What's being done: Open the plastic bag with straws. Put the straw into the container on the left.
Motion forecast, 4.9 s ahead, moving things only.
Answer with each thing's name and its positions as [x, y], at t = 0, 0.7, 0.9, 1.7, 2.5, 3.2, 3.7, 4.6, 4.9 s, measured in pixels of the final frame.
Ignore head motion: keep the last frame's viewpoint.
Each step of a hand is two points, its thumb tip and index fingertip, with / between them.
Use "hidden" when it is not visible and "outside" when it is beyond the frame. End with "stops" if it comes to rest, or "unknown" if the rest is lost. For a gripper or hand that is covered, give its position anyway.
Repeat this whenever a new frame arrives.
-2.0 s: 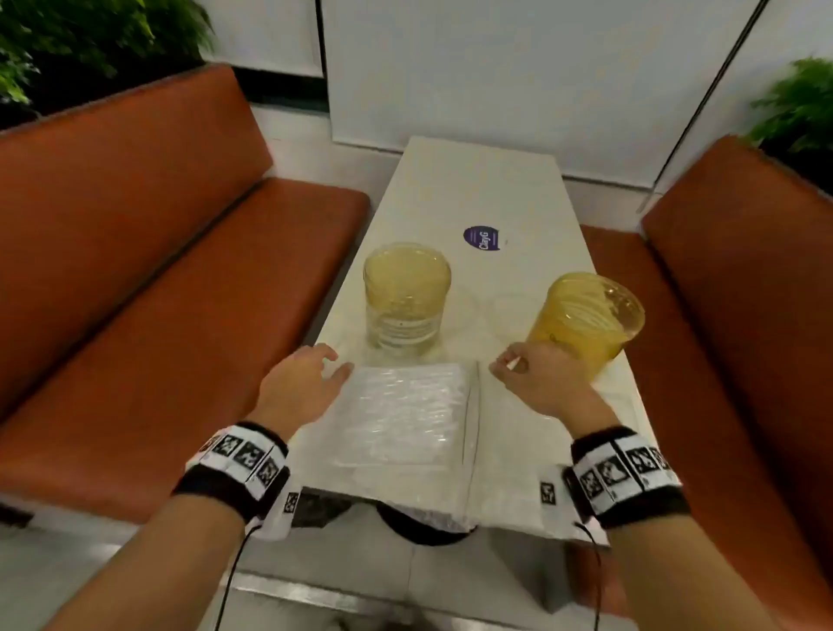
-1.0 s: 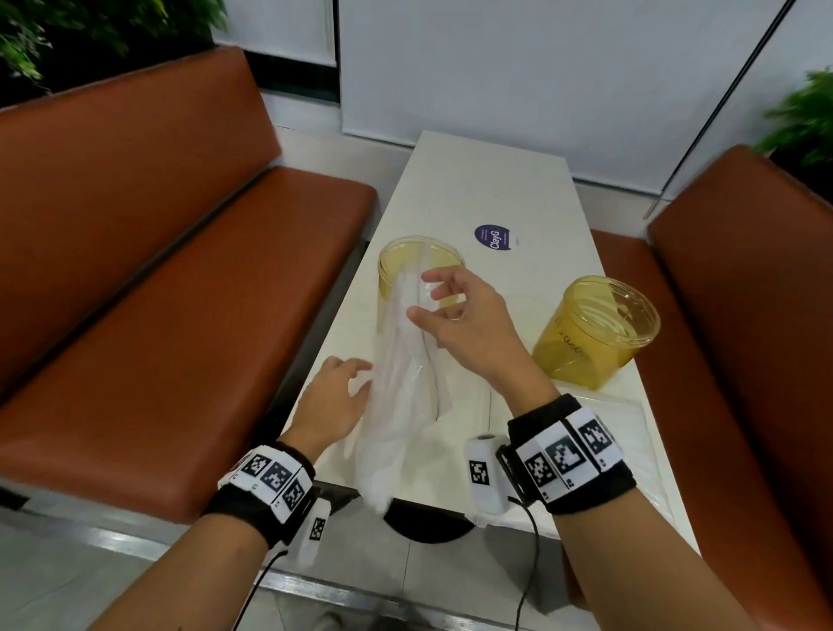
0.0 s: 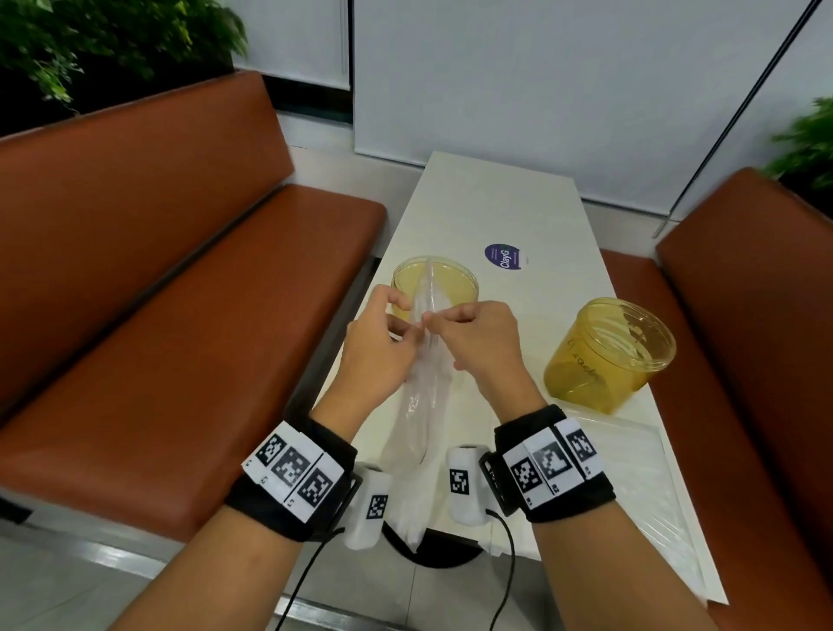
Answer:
clear plastic zip bag: [420, 410] [413, 403] [412, 401] [428, 398] [410, 410] [407, 404] [399, 416] [376, 386] [376, 382]
bunch of wrapped straws: hidden hidden hidden hidden [396, 312] [377, 286] [402, 215] [440, 266] [437, 279]
left hand: [417, 319]/[416, 312] [415, 319]/[423, 328] [407, 307]/[412, 323] [362, 337]/[400, 295] [448, 359]/[418, 304] [411, 313]/[414, 308] [437, 336]/[414, 316] [367, 326]/[381, 302] [364, 322]/[378, 296]
right hand: [425, 309]/[427, 321] [426, 301]/[426, 324] [434, 291]/[433, 310] [489, 310]/[499, 300] [399, 303]/[413, 301] [365, 292]/[381, 311] [411, 179]/[406, 198] [412, 255]/[422, 239] [417, 242]/[426, 236]

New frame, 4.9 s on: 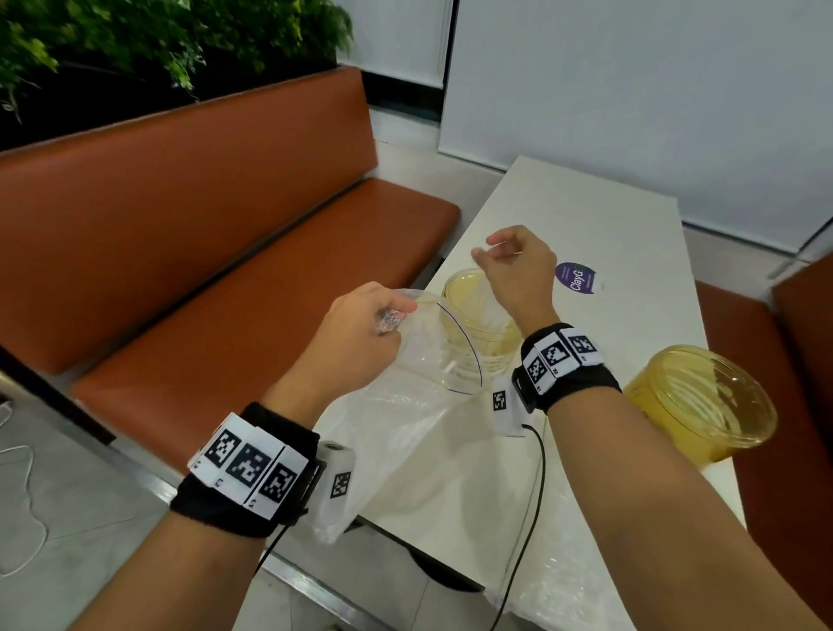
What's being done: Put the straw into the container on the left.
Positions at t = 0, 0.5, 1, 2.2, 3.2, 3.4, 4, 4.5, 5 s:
clear plastic zip bag: [401, 397] [386, 411] [376, 417] [406, 415] [393, 392] [393, 386] [395, 378] [387, 397] [395, 402]
bunch of wrapped straws: hidden hidden hidden [440, 301] [500, 284] [489, 296] hidden hidden hidden
left hand: [401, 331]/[420, 306] [396, 326]/[419, 301] [373, 341]/[416, 318] [439, 323]/[424, 339] [373, 336]/[413, 304] [359, 332]/[419, 296] [360, 328]/[411, 290] [379, 325]/[418, 284] [394, 346]/[427, 305]
right hand: [474, 254]/[485, 249] [398, 351]/[407, 355] [409, 381]/[405, 364] [432, 318]/[437, 269] [486, 261]/[512, 276] [495, 251]/[522, 208] [472, 261]/[474, 242] [392, 345]/[403, 344] [416, 377]/[411, 351]

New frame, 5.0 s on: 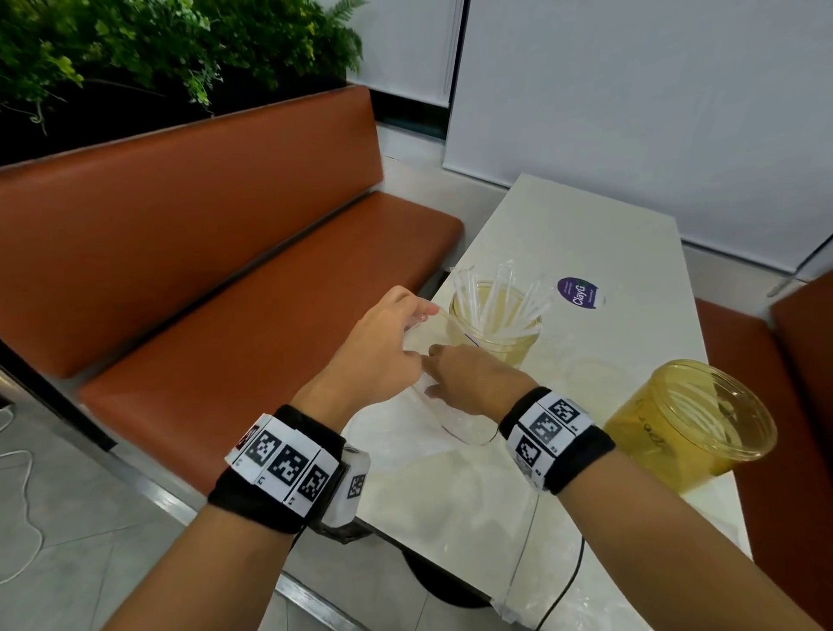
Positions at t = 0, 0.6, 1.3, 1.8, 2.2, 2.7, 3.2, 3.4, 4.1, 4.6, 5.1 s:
clear plastic zip bag: [406, 410] [367, 390] [415, 412] [412, 420] [407, 423] [399, 402] [413, 385] [415, 385] [401, 404] [420, 415] [388, 401]
bunch of wrapped straws: hidden [448, 344] [456, 320] [452, 297] [538, 206] [504, 269] [489, 298] hidden hidden hidden hidden
bunch of wrapped straws: hidden hidden hidden hidden hidden hidden hidden hidden hidden [429, 370] [464, 332]
left hand: [407, 355]/[439, 316] [478, 373]/[448, 337] [458, 334]/[444, 334] [458, 348]/[451, 314] [451, 370]/[436, 337] [392, 346]/[424, 314] [386, 336]/[437, 302] [382, 331]/[439, 302] [406, 351]/[441, 302] [455, 386]/[452, 316] [437, 346]/[433, 340]
right hand: [425, 386]/[420, 361] [457, 359]/[447, 346] [467, 232]/[443, 266] [424, 272]/[437, 270] [557, 91]/[576, 94] [488, 229]/[500, 243] [499, 254]/[496, 267] [512, 241]/[513, 233] [426, 385]/[424, 368] [435, 371]/[448, 378] [446, 278]/[468, 306]

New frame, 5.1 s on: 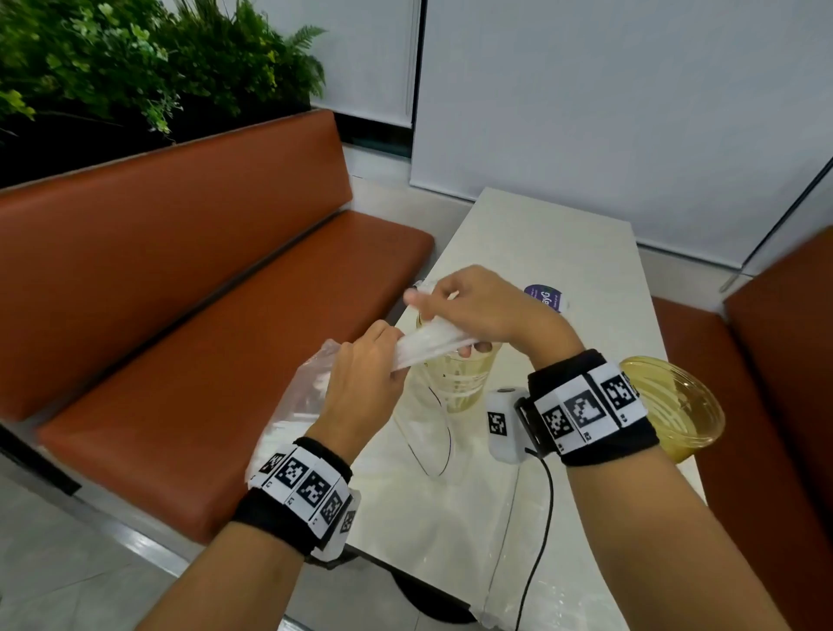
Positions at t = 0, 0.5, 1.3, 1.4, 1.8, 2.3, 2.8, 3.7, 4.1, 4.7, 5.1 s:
clear plastic zip bag: [358, 416] [361, 411] [365, 409] [370, 411] [377, 403] [377, 405] [383, 404] [365, 412] [386, 431] [348, 411] [374, 416]
bunch of wrapped straws: [424, 343] [402, 289] [470, 292] [468, 292] hidden hidden hidden hidden hidden hidden hidden
bunch of wrapped straws: hidden hidden hidden hidden hidden hidden hidden hidden hidden [422, 340] [407, 301]
left hand: [403, 359]/[399, 353] [400, 337]/[387, 334] [381, 356]/[392, 326] [376, 355]/[392, 323] [368, 353]/[393, 319] [367, 352]/[396, 320] [372, 357]/[403, 324] [367, 372]/[403, 331] [388, 391]/[404, 343] [419, 357]/[403, 351] [409, 339]/[409, 298]
right hand: [403, 293]/[427, 318] [377, 275]/[382, 287] [451, 281]/[476, 284] [451, 271]/[482, 236] [450, 277]/[457, 299] [428, 284]/[430, 288] [422, 291]/[423, 300] [390, 415]/[388, 393] [404, 403]/[400, 398] [433, 341]/[430, 335] [372, 299]/[383, 305]

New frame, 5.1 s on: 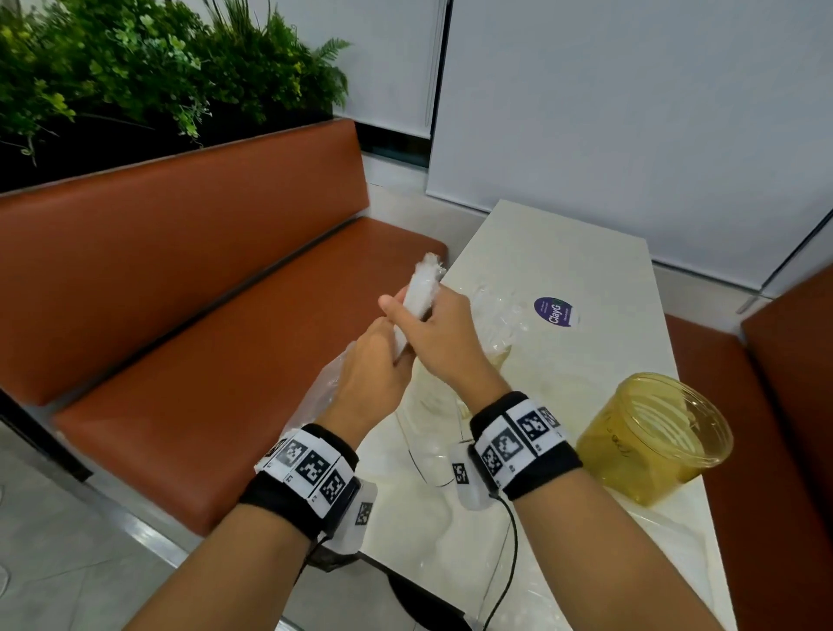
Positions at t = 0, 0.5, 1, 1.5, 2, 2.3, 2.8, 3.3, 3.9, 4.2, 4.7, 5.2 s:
clear plastic zip bag: [377, 416] [364, 406] [385, 404] [390, 397] [392, 395] [401, 395] [386, 411] [400, 426] [388, 424] [388, 414] [382, 396] [395, 385]
bunch of wrapped straws: [415, 306] [524, 190] [478, 287] hidden hidden hidden hidden hidden hidden hidden hidden hidden
bunch of wrapped straws: hidden hidden hidden hidden hidden hidden hidden hidden [429, 314] [423, 284] [502, 243] [469, 280]
left hand: [416, 343]/[418, 303] [403, 362]/[403, 334] [400, 348]/[409, 322] [393, 348]/[411, 323] [380, 351]/[412, 322] [379, 350]/[418, 319] [392, 359]/[422, 320] [430, 391]/[427, 338] [420, 340]/[408, 345] [425, 336]/[420, 335] [382, 351]/[408, 318] [375, 349]/[407, 313]
right hand: [382, 302]/[392, 308] [517, 141]/[517, 163] [467, 272]/[492, 257] [465, 285]/[463, 280] [440, 282]/[437, 282] [462, 292]/[474, 296] [403, 403]/[402, 384] [420, 408]/[423, 404] [423, 289]/[438, 288] [392, 288]/[415, 320] [485, 213]/[509, 243] [465, 242]/[478, 200]

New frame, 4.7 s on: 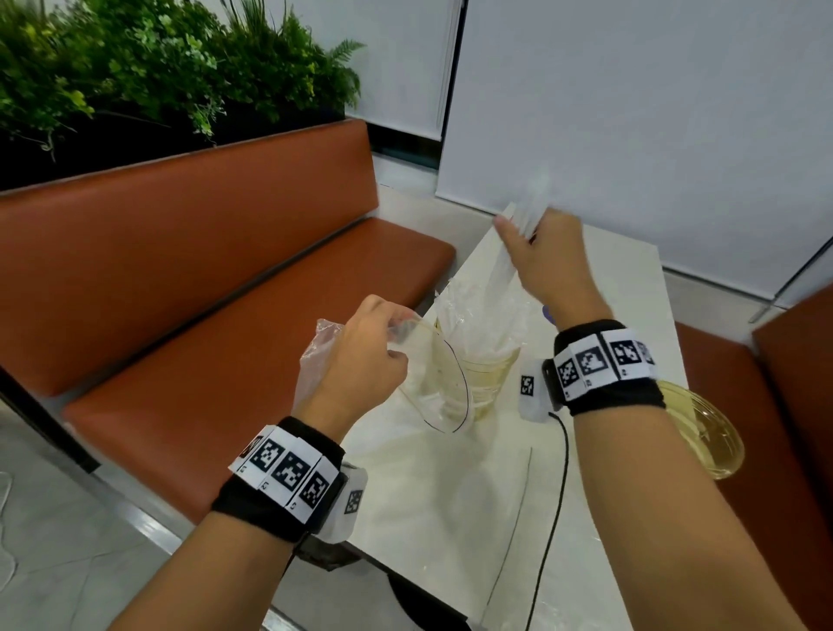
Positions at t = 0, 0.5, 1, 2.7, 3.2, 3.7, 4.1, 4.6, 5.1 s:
clear plastic zip bag: [391, 397] [403, 385] [405, 386] [350, 367] [378, 372] [324, 324] [398, 422] [437, 458] [437, 458]
bunch of wrapped straws: [514, 247] [479, 283] hidden hidden hidden hidden hidden hidden hidden
bunch of wrapped straws: hidden hidden hidden hidden [366, 317] [515, 343] [606, 197] [497, 238] [510, 236]
left hand: [391, 352]/[418, 320] [384, 351]/[417, 315] [381, 355]/[418, 318] [432, 357]/[471, 340] [314, 278]/[320, 320] [219, 249]/[246, 280] [339, 326]/[351, 355] [389, 299]/[366, 262] [549, 210]/[541, 209]
right hand: [498, 217]/[522, 247] [477, 246]/[490, 204] [433, 263]/[430, 236] unknown

